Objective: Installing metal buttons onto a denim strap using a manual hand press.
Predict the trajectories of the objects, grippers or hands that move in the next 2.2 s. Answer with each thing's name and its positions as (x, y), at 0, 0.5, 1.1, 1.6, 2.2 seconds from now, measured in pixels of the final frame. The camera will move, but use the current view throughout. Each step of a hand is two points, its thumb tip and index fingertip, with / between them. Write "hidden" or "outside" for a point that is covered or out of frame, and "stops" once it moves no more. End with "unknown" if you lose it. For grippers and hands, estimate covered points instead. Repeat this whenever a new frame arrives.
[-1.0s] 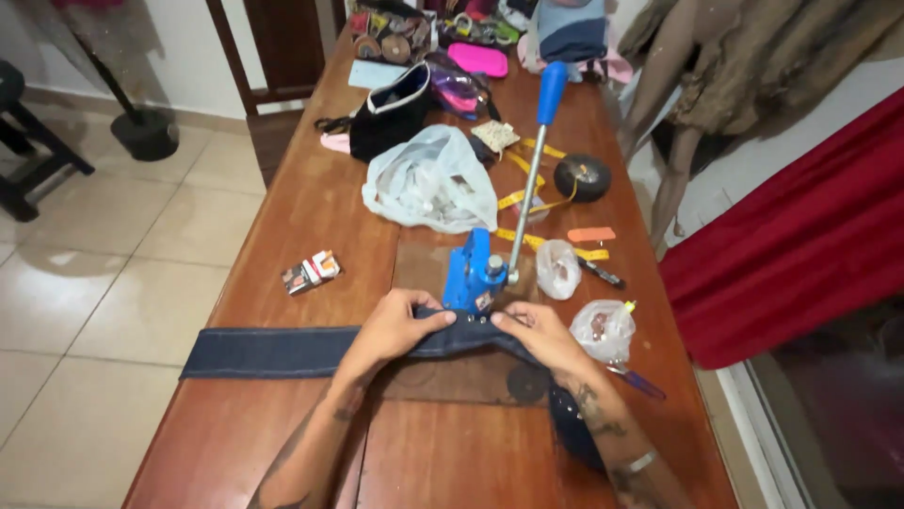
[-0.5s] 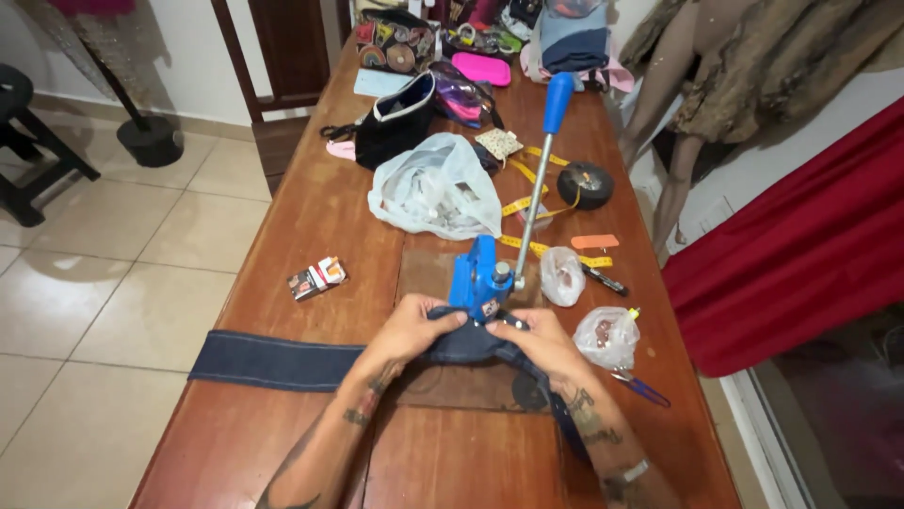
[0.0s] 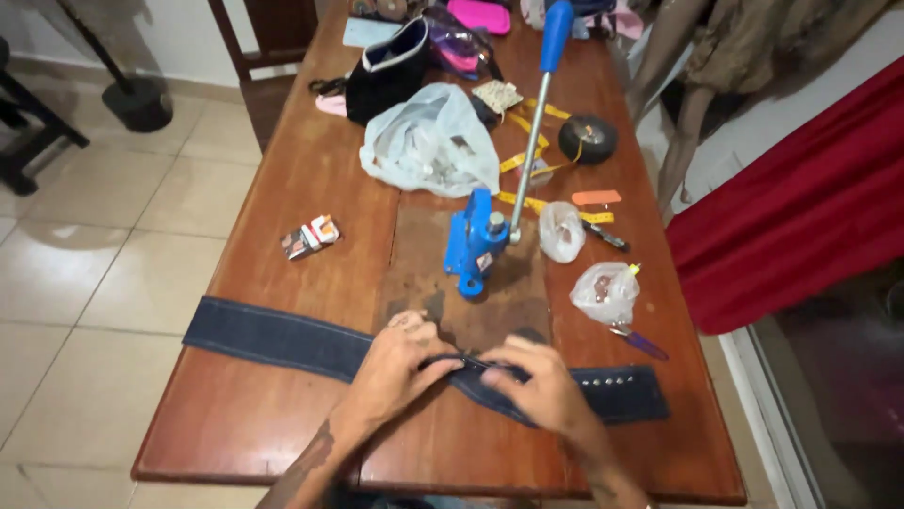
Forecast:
dark blue denim strap: (435, 368) (427, 392) stops
small brass metal pin: hidden hidden (460, 377) (532, 315) (547, 319)
left hand: (462, 361)/(457, 360) (454, 390)/(445, 385) (450, 393)/(446, 390) (442, 386)/(433, 389) (443, 388)/(423, 395)
right hand: (486, 367)/(478, 360) (450, 374)/(472, 381) (462, 389)/(454, 379) (544, 322)/(539, 307) (543, 334)/(544, 315)

